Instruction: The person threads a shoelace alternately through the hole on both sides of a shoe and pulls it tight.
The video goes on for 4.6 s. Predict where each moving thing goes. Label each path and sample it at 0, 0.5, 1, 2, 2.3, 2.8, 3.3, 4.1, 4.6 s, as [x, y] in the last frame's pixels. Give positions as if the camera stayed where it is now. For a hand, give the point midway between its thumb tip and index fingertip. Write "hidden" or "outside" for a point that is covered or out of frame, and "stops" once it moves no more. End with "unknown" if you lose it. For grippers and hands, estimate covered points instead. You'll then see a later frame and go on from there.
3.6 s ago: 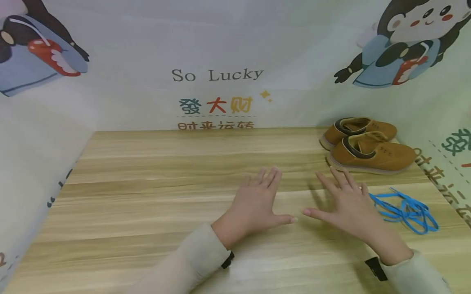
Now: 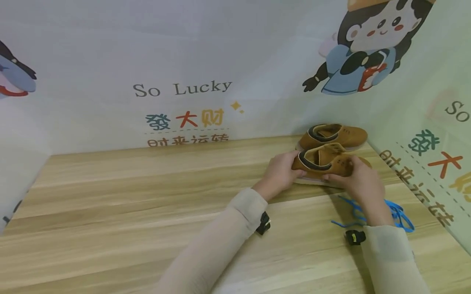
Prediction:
brown leather shoe: [331, 164] [303, 165] [254, 175] [216, 194] [217, 195] [222, 195] stops
left hand: [295, 165] [267, 165] [222, 174] [181, 198] [184, 195] [201, 183] [213, 194] stops
right hand: [321, 165] [300, 163] [259, 173] [220, 197] [222, 193] [259, 194] [298, 178] [330, 188] [335, 198]

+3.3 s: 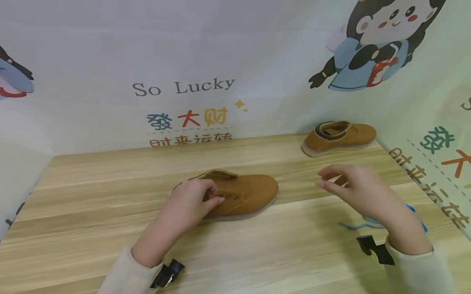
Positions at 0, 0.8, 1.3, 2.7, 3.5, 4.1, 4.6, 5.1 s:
blue shoelace: [371, 223] [371, 223] [370, 218] [352, 199] [307, 180] [270, 211] [263, 222] [255, 224]
right hand: [305, 179] [337, 188] [343, 199] [343, 142] [321, 113] [263, 163] [244, 178] [236, 197]

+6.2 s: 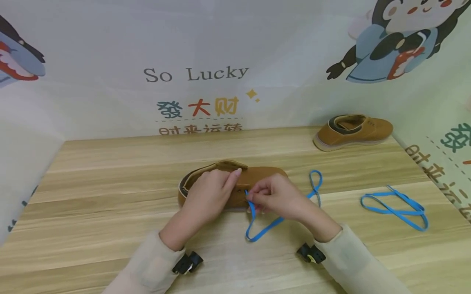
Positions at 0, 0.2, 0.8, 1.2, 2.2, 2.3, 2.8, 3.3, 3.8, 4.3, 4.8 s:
blue shoelace: [272, 225] [272, 225] [270, 227] [270, 227] [270, 222] [269, 222] [241, 183] [252, 200] [257, 204] [256, 202] [255, 200]
left hand: [228, 181] [230, 187] [240, 190] [240, 186] [241, 168] [239, 164] [202, 132] [215, 144] [238, 165] [238, 171] [235, 173]
right hand: [243, 196] [242, 196] [242, 197] [242, 196] [245, 187] [246, 188] [247, 194] [249, 190] [239, 161] [235, 165] [237, 164]

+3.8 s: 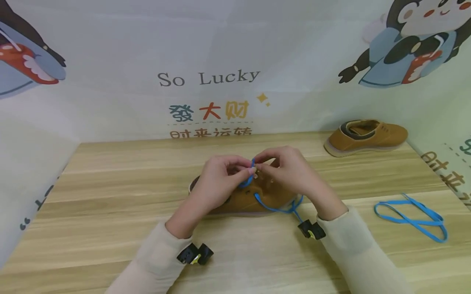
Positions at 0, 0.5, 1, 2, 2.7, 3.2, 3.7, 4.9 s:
blue shoelace: [266, 207] [266, 206] [265, 204] [264, 203] [261, 201] stops
left hand: [248, 168] [247, 175] [245, 176] [244, 174] [230, 164] stops
right hand: [249, 164] [245, 168] [246, 167] [244, 167] [249, 140] [243, 157] [242, 149] [247, 129]

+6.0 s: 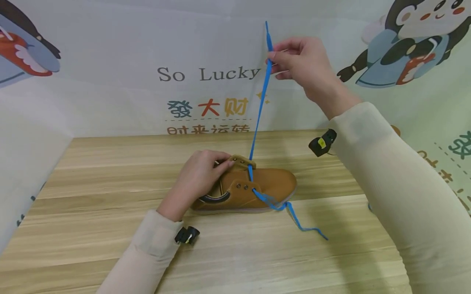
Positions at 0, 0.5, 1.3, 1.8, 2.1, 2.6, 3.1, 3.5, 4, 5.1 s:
blue shoelace: [252, 163] [251, 164] [251, 173] [252, 174] [251, 173] [251, 173] [251, 174] [250, 174] [250, 174] [253, 179]
left hand: [229, 161] [229, 161] [229, 160] [235, 177] [236, 179] [236, 181] [235, 182] [230, 186] [238, 180] [226, 156]
right hand: [262, 61] [265, 63] [250, 139] [253, 166] [247, 174] [242, 182] [242, 188] [241, 190] [239, 199] [253, 178]

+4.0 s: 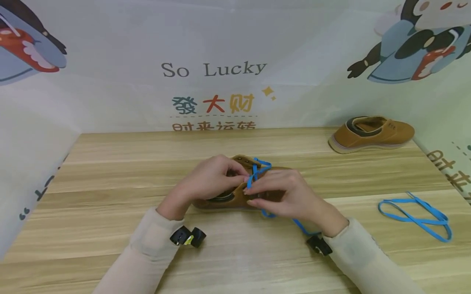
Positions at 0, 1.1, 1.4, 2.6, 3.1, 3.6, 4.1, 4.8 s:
left hand: [242, 178] [230, 154] [221, 146] [204, 129] [190, 119] [172, 109] [180, 120] [209, 149]
right hand: [243, 198] [258, 177] [257, 177] [255, 170] [254, 176] [255, 178] [268, 181] [301, 231]

